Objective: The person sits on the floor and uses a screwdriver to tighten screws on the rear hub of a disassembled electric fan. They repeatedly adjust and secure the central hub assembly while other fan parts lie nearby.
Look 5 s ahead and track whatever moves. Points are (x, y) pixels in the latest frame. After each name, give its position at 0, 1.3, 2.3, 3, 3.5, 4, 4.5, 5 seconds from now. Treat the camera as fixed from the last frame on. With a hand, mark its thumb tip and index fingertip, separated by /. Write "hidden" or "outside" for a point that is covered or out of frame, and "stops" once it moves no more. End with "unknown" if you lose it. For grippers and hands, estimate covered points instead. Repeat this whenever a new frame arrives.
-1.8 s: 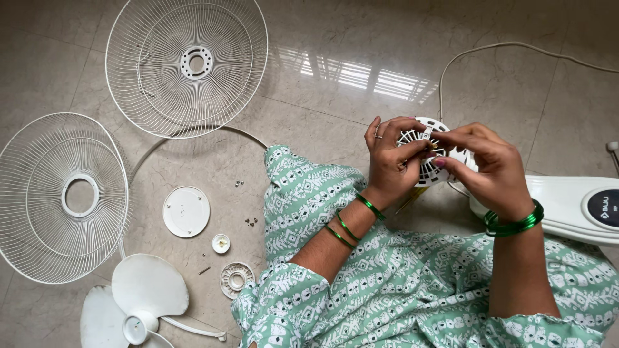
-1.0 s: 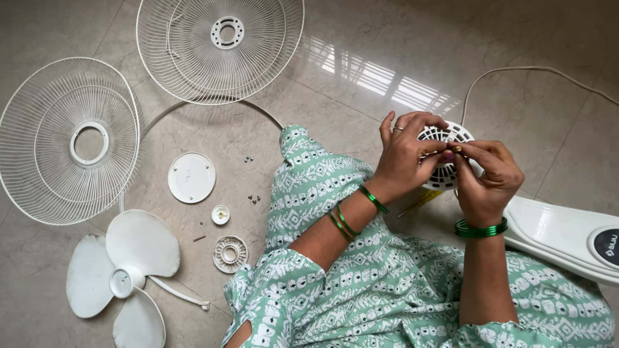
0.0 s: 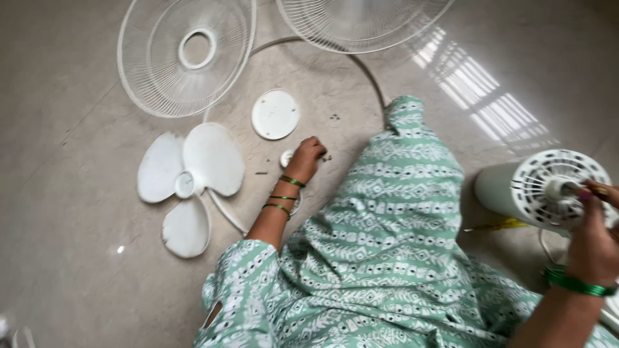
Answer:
white fan motor housing with base: (549, 190) (568, 199) (562, 200) (563, 200) (563, 199) (565, 198) (563, 199) (558, 198)
left hand: (316, 155)/(323, 153) (522, 205)/(541, 202) (533, 210)/(547, 210) (534, 214)/(544, 211) (536, 211)/(548, 207) (535, 212)/(549, 206) (533, 213)/(549, 207) (532, 214)/(542, 208)
right hand: (591, 202)/(595, 197) (574, 198)/(586, 188) (575, 199)/(586, 189) (576, 200)/(586, 189) (576, 199)/(588, 188) (579, 201)/(589, 190) (576, 200)/(588, 190) (573, 201)/(585, 191)

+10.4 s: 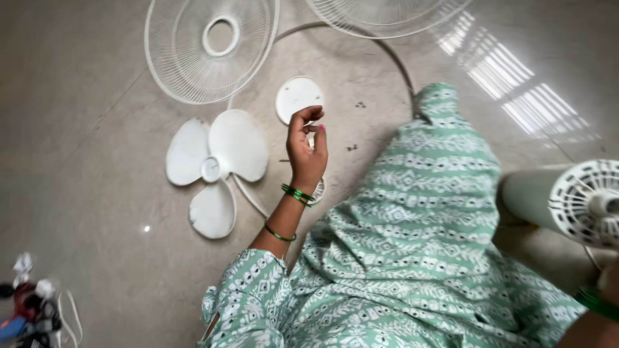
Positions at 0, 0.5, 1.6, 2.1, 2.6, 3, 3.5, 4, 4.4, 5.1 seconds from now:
small metal screw: (349, 150) (338, 148) (530, 180) (526, 181) (534, 184) (530, 188) stops
left hand: (325, 128)/(322, 111) (335, 150)/(339, 144) (514, 179)/(541, 175) (505, 178)/(531, 176) (524, 185)/(542, 182) (522, 194)/(538, 189) (523, 192)/(531, 185) (516, 192)/(530, 184) (523, 188)/(529, 185) (526, 190)/(529, 181)

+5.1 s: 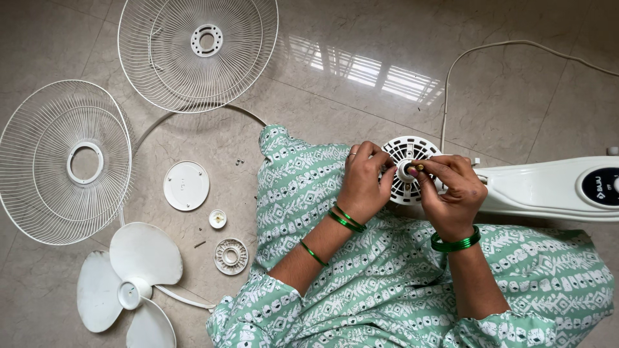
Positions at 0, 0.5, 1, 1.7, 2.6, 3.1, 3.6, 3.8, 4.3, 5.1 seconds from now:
left hand: (392, 171)/(390, 163) (394, 170)/(392, 166) (386, 172)/(394, 162) (387, 171)/(392, 165) (391, 171)/(390, 163) (382, 173)/(393, 160) (387, 172)/(392, 162) (385, 173)/(396, 160) (391, 173)/(389, 164) (355, 154)/(375, 133)

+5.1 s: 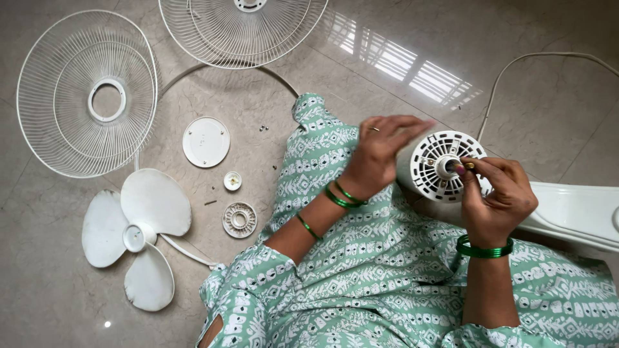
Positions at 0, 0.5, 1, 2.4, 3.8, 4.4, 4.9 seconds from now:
white fan motor housing with base: (445, 167) (456, 171) (440, 174) (444, 204) stops
small metal screw: (275, 167) (275, 167) (259, 155) (451, 183) stops
left hand: (395, 143)/(423, 125) (253, 176)/(251, 166) (256, 157)/(262, 147) (442, 192)/(456, 187) (448, 182)/(453, 175) (448, 187)/(459, 183) (449, 187)/(457, 179)
right hand: (464, 164)/(467, 160) (486, 174)/(484, 167) (463, 175)/(469, 170) (454, 212)/(466, 201) stops

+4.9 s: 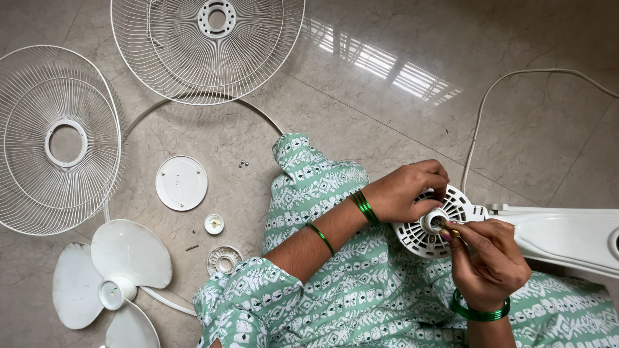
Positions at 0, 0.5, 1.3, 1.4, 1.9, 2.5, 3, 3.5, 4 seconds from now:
left hand: (437, 206)/(444, 198) (436, 204)/(457, 193) (435, 204)/(445, 198) (431, 201)/(453, 193) (439, 203)/(441, 194) (437, 193)/(436, 182) (434, 198)/(453, 190) (437, 212)/(446, 209) (432, 203)/(440, 205)
right hand: (445, 231)/(456, 220) (447, 229)/(456, 219) (446, 227)/(455, 218) (447, 227)/(456, 218) (449, 226)/(457, 217) (448, 224)/(456, 215) (445, 216)/(454, 208) (448, 214)/(453, 204) (457, 243)/(454, 235)

